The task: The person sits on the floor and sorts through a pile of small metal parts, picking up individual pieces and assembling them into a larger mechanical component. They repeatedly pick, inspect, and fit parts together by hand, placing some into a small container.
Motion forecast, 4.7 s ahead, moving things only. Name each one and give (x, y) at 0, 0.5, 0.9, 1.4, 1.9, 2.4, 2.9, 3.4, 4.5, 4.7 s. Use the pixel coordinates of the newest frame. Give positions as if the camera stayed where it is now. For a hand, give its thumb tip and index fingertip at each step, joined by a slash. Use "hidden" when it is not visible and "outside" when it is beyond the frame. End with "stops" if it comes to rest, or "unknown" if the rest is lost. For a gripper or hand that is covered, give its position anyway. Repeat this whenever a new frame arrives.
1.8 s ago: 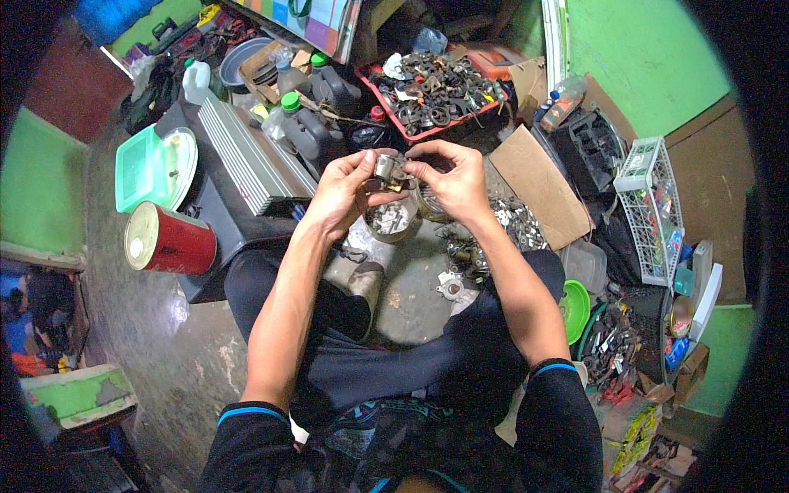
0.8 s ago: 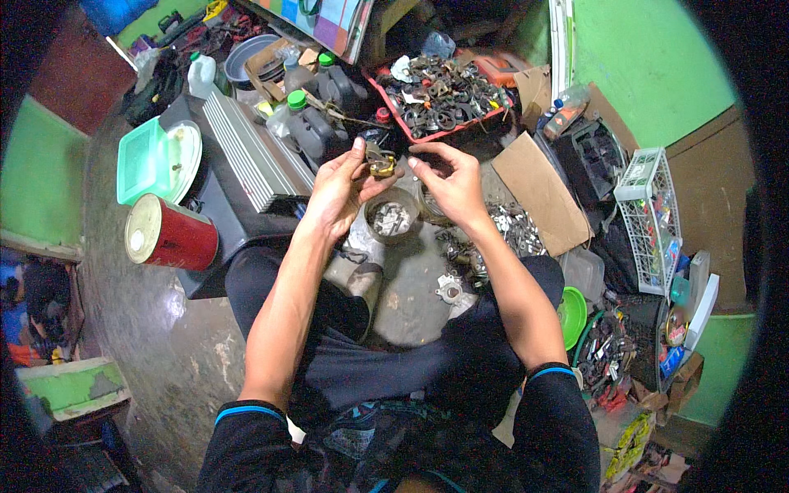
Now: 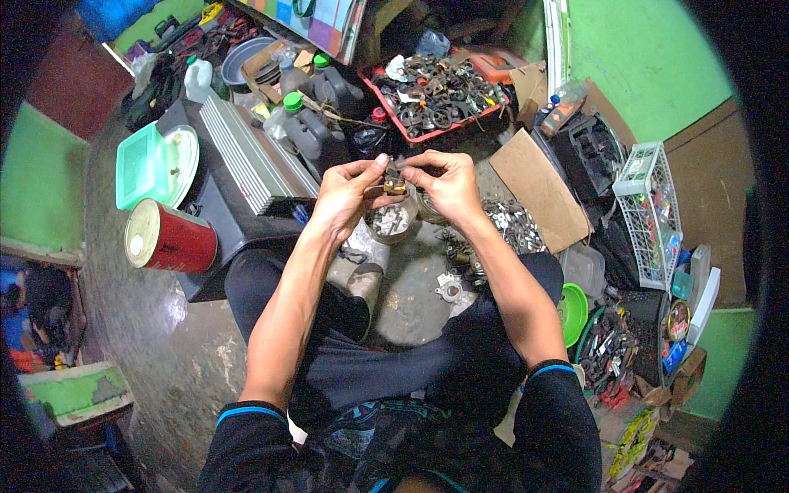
small metal and brass mechanical component: (392, 179) (401, 181) (366, 161) (359, 159) (380, 168) (390, 174) (372, 163) (386, 170) (377, 159) (387, 167)
left hand: (381, 156)/(391, 167) (387, 158)/(397, 169) (345, 142)/(357, 149) (341, 143)/(354, 147) (360, 152)/(375, 155) (374, 158)/(384, 159) (357, 148)/(369, 151) (376, 159)/(382, 156) (376, 170)/(372, 149) (384, 178)/(383, 154)
right hand: (404, 172)/(403, 166) (416, 164)/(412, 162) (413, 163)/(411, 162) (407, 176)/(408, 168) (398, 173)/(400, 161) (405, 173)/(404, 169) (402, 171)/(406, 161) (396, 175)/(400, 167) (408, 164)/(407, 151) (405, 167)/(402, 152)

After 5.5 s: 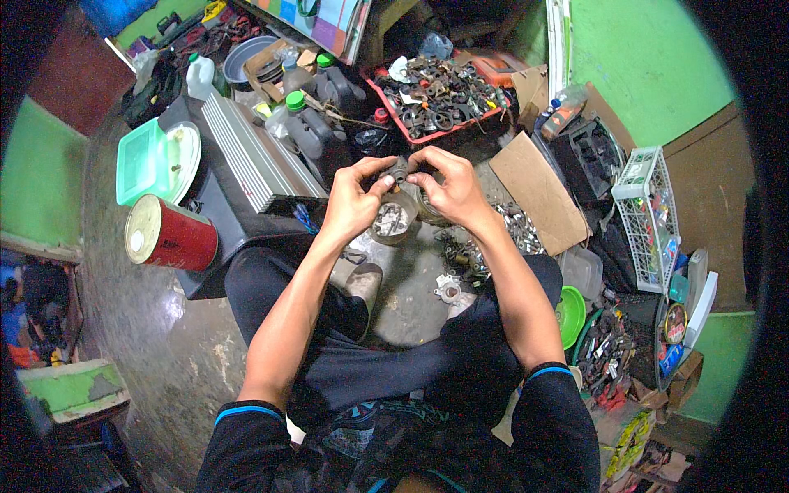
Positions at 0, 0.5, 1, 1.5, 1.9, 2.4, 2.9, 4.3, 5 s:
small metal and brass mechanical component: (398, 173) (396, 169) (395, 172) (400, 175) (398, 172) (402, 172) (398, 168) (383, 163) (388, 169)
left hand: (390, 180)/(394, 161) (389, 178)/(392, 157) (389, 178)/(394, 160) (391, 181)/(394, 164) (394, 181)/(394, 160) (397, 185)/(397, 160) (396, 182)/(391, 154) (385, 173)/(375, 149) (393, 183)/(385, 157)
right hand: (415, 178)/(415, 166) (414, 172)/(418, 157) (414, 178)/(416, 166) (414, 179)/(413, 165) (414, 172)/(418, 160) (415, 174)/(415, 163) (431, 154)/(425, 153) (414, 168)/(416, 161) (410, 164)/(413, 150)

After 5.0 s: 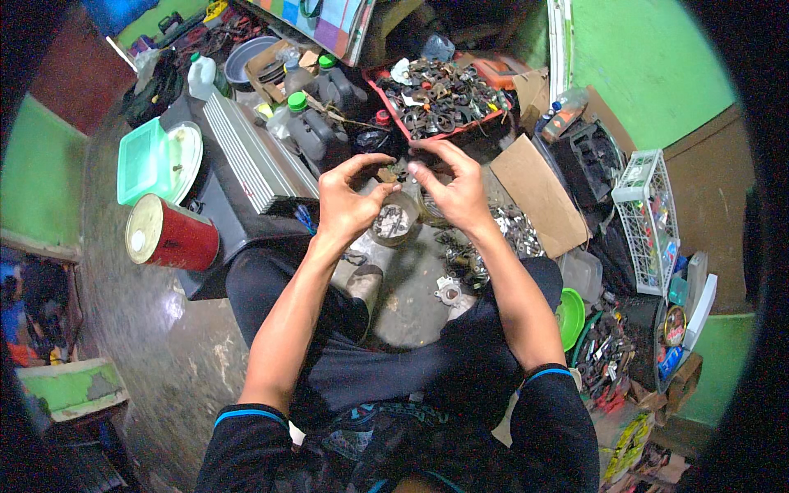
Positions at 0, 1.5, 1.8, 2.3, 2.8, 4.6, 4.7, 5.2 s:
small metal and brass mechanical component: (392, 171) (471, 194) (539, 211) (534, 197) hidden hidden hidden hidden
left hand: (396, 185)/(389, 159) (472, 214)/(467, 190) (527, 229)/(529, 212) (531, 179)/(531, 166) (471, 219)/(470, 215) (464, 256)/(468, 253) stops
right hand: (414, 166)/(417, 152) (487, 194)/(488, 178) (538, 219)/(541, 195) (522, 203)/(530, 202) (482, 230)/(491, 221) (497, 224)/(497, 220) (497, 225)/(498, 220) (464, 239)/(482, 220)

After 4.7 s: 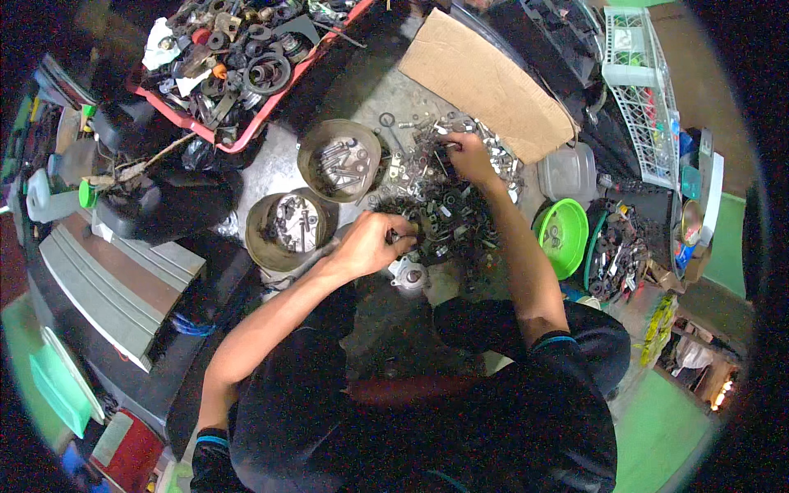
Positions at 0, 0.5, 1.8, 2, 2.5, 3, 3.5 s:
handful of bolts and small metal parts: hidden hidden (415, 173) (414, 181) (540, 161) (524, 325) (312, 370)
left hand: (409, 243)/(412, 232) (409, 249)/(410, 242) (405, 248)/(403, 241) (384, 228)/(380, 223) (481, 194)/(441, 139) (444, 336)/(519, 235) (226, 308)/(274, 274)
right hand: (439, 154)/(438, 144) (402, 184)/(415, 150) (403, 185)/(406, 166) (410, 192)/(420, 167) (536, 200)/(530, 146) (508, 390)/(561, 305) (354, 445)/(321, 396)

